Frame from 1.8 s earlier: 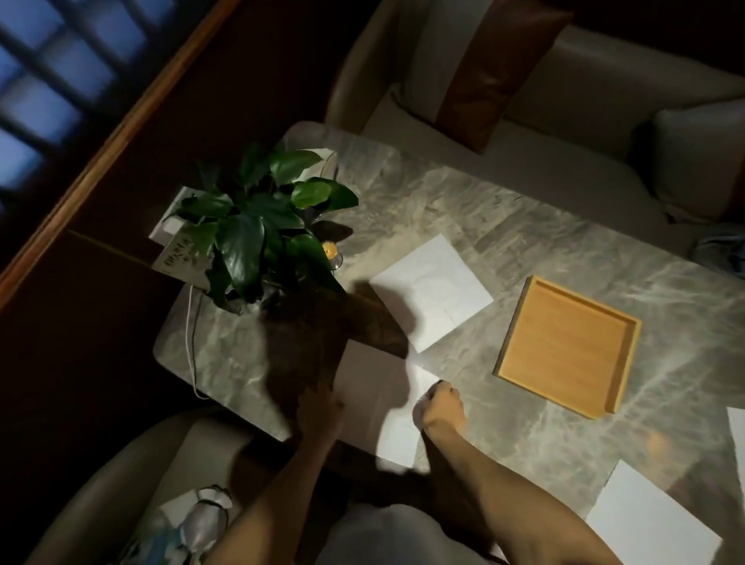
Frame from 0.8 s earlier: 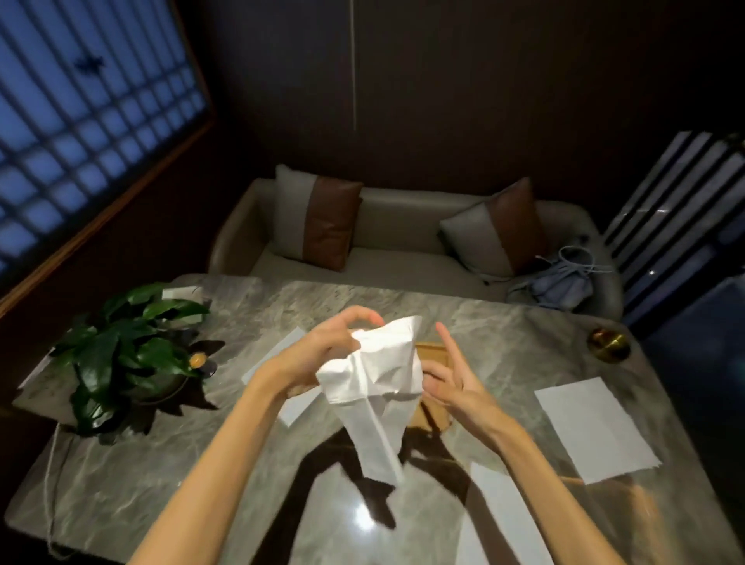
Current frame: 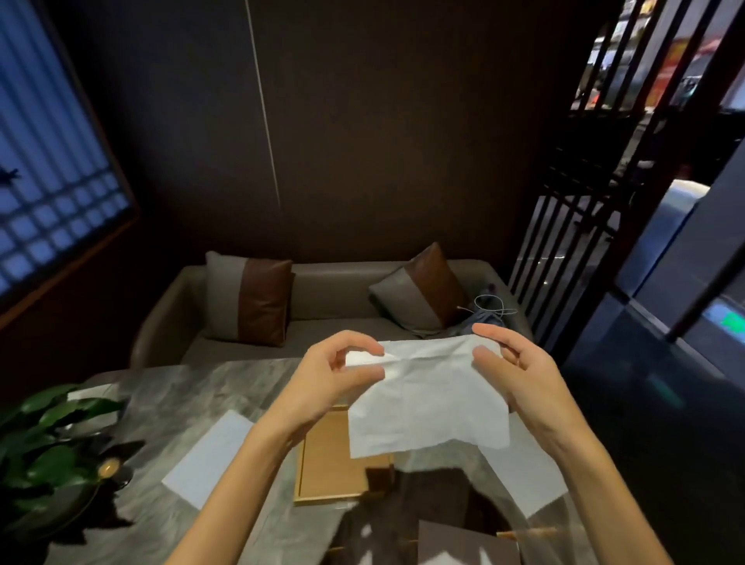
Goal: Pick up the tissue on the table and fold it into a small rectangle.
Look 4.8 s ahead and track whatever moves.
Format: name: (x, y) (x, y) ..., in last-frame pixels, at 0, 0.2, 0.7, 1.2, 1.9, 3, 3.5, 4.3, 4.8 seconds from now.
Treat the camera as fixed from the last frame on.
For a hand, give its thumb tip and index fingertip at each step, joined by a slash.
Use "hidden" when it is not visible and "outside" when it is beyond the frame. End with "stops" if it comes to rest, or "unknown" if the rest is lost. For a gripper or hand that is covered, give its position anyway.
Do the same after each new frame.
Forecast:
white paper tissue: (427, 394) (413, 382) (404, 360) (408, 338) (420, 333) (397, 321) (413, 328) (396, 316) (409, 318)
left hand: (383, 367)/(381, 345) (363, 342)/(361, 329) (341, 323)/(338, 314) (337, 300)/(341, 294) (391, 333)/(386, 281) (360, 293)/(371, 285) (348, 271)/(380, 274) (371, 300)/(365, 276) (352, 282)/(367, 277)
right hand: (473, 348)/(475, 323) (464, 357)/(465, 332) (464, 333)/(462, 317) (474, 310)/(472, 303) (411, 293)/(402, 291) (423, 298)/(410, 281) (431, 279)/(428, 262) (410, 309)/(400, 290) (425, 307)/(417, 306)

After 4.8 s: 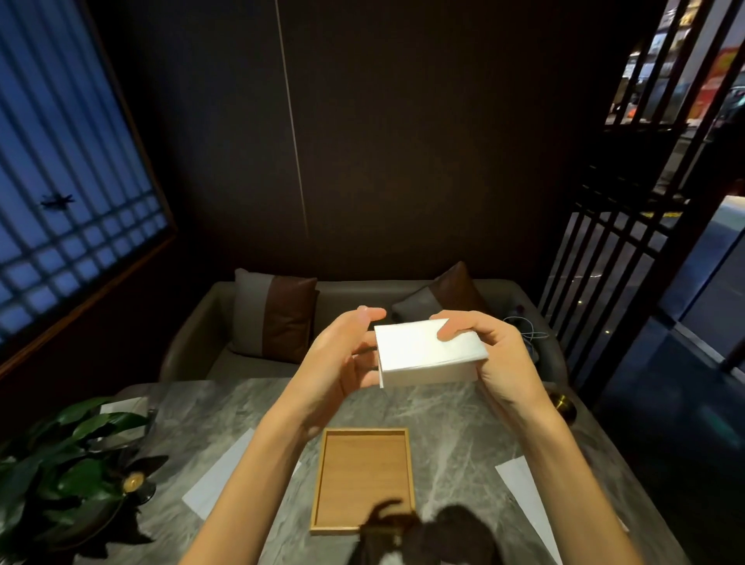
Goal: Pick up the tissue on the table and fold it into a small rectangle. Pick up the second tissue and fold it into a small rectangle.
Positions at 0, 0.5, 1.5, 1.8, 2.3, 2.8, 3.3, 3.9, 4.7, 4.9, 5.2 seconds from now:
white paper tissue: (428, 351) (412, 346) outside outside outside outside outside outside hidden hidden hidden
white paper tissue: (221, 478) (221, 478) (221, 478) (221, 478) (221, 478) (221, 478) (165, 395) (210, 382) (409, 375) (419, 369) (424, 371)
left hand: (370, 312)/(386, 307) (400, 346)/(394, 326) outside outside outside (209, 498)/(207, 499) (206, 472)/(201, 475) (218, 401)/(247, 381) (362, 344)/(367, 315) (365, 333)/(369, 315) (365, 332)/(368, 317)
right hand: (446, 338)/(438, 339) (427, 334)/(435, 298) outside outside outside (264, 493)/(270, 498) (242, 493)/(253, 491) (297, 395)/(295, 395) (474, 334)/(469, 320) (484, 340)/(479, 322) (487, 336)/(484, 319)

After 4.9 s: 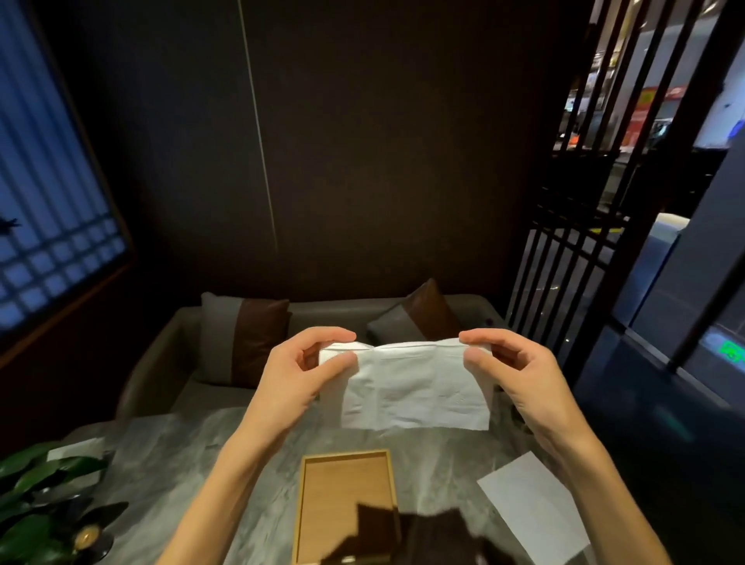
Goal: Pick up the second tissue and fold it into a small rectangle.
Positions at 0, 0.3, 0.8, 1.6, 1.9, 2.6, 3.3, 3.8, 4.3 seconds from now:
white paper tissue: (406, 386) (410, 386) (413, 366) (420, 384) (425, 433) (404, 392) (413, 381) (406, 393) (396, 374)
left hand: (351, 352)/(354, 334) (350, 352)/(353, 336) (341, 341)/(336, 305) (325, 341)/(348, 322) (421, 395)/(432, 383) (376, 350)/(392, 350) (384, 352)/(380, 330) (383, 377)/(386, 349) (362, 353)/(370, 350)
right hand: (467, 353)/(461, 336) (468, 349)/(464, 333) (476, 338)/(486, 306) (485, 353)/(464, 359) (454, 375)/(424, 389) (420, 361)/(422, 336) (432, 356)/(438, 323) (428, 364)/(426, 340) (423, 360)/(419, 355)

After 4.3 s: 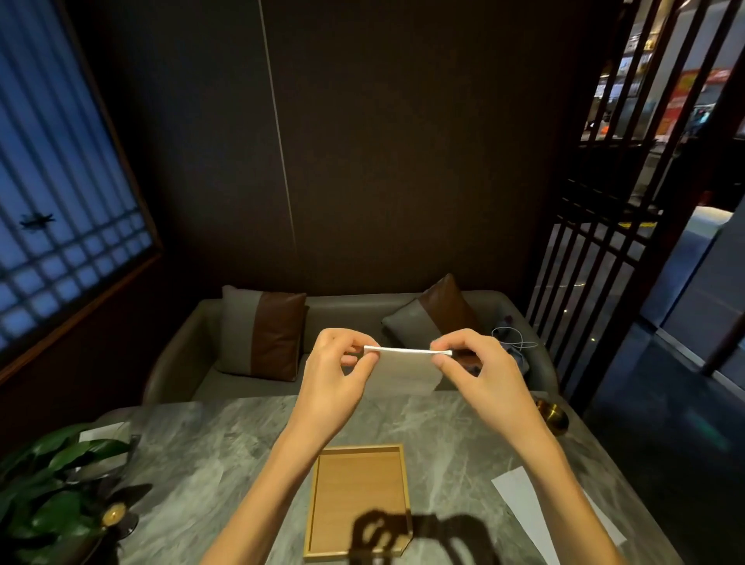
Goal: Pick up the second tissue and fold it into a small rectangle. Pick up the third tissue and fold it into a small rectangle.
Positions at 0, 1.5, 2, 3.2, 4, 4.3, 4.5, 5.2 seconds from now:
white paper tissue: (406, 370) (428, 363) (418, 394) (378, 431) outside outside stops
left hand: (372, 349)/(380, 346) (409, 387)/(420, 372) (400, 365)/(424, 363) (369, 428)/(367, 417) outside outside outside outside
right hand: (433, 357)/(429, 352) (447, 334)/(441, 308) (428, 356)/(423, 333) (390, 421)/(397, 389) outside outside outside outside

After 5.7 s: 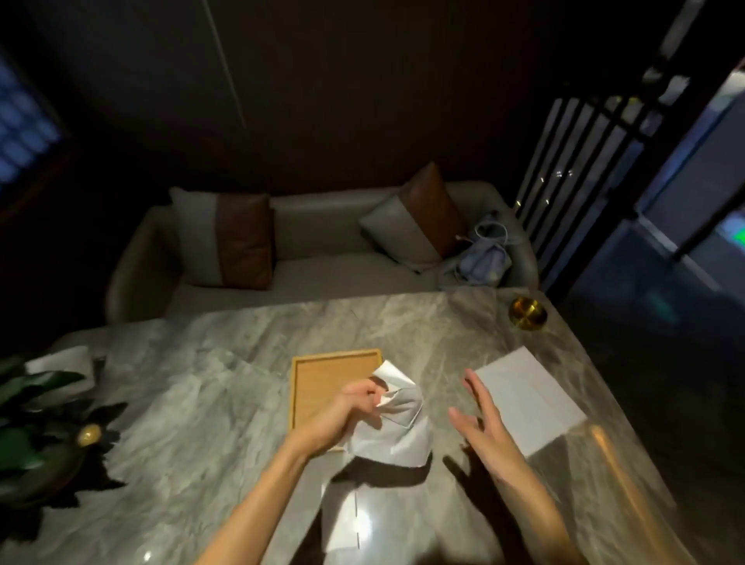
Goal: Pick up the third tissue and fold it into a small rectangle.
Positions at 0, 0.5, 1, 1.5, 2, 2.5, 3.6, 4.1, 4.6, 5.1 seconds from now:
white paper tissue: (392, 419) (318, 397) (383, 360) (376, 350) (360, 337) (351, 322) (368, 302) (364, 306) (374, 308) (362, 294)
left hand: (374, 422)/(379, 412) (291, 327)/(320, 318) (303, 307)/(307, 284) (304, 313)/(302, 288) (282, 293)/(286, 286) (296, 303)/(277, 272) (326, 286)/(307, 251) (321, 269)/(328, 269) (348, 315)/(334, 256) (340, 304)/(344, 284)
right hand: (444, 405)/(465, 367) (371, 350)/(369, 283) (434, 297)/(484, 245) (446, 312)/(452, 277) (437, 291)/(441, 274) (412, 272)/(411, 270) (410, 287)/(408, 262) (407, 277)/(401, 270) (410, 277)/(424, 233) (408, 296)/(392, 280)

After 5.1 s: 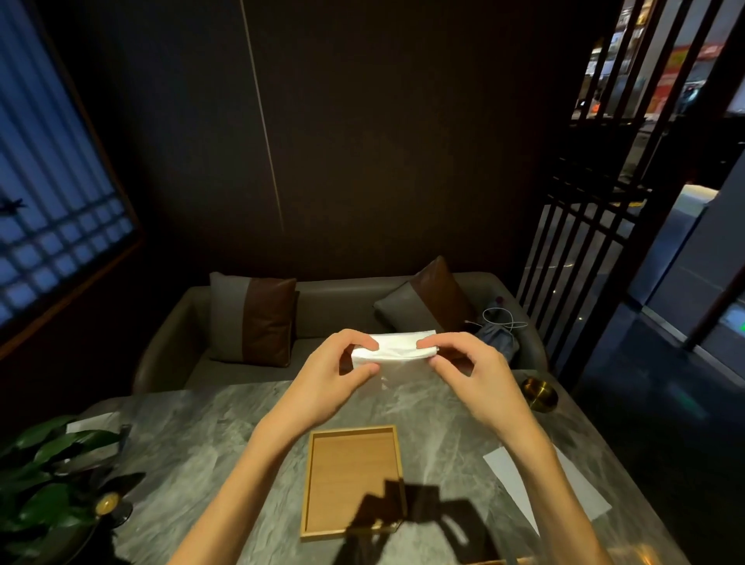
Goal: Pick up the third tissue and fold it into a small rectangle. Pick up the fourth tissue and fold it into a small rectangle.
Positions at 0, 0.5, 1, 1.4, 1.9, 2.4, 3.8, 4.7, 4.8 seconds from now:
white paper tissue: (395, 353) (421, 341) (401, 357) (391, 354) (375, 391) outside outside hidden hidden
white paper tissue: (547, 485) (547, 485) (547, 485) (547, 485) (547, 485) (547, 485) (547, 485) (428, 390) (397, 366)
left hand: (375, 362)/(379, 346) (401, 385)/(413, 366) (387, 360)/(370, 315) (375, 352)/(380, 324) (352, 400)/(345, 355) outside (491, 522)/(485, 519) (409, 351)/(414, 353) (374, 341)/(375, 336)
right hand: (429, 357)/(418, 342) (423, 339)/(446, 296) (415, 349)/(446, 283) (411, 352)/(400, 322) (396, 399)/(393, 359) outside (548, 545)/(543, 528) (457, 383)/(478, 345) (428, 357)/(446, 318)

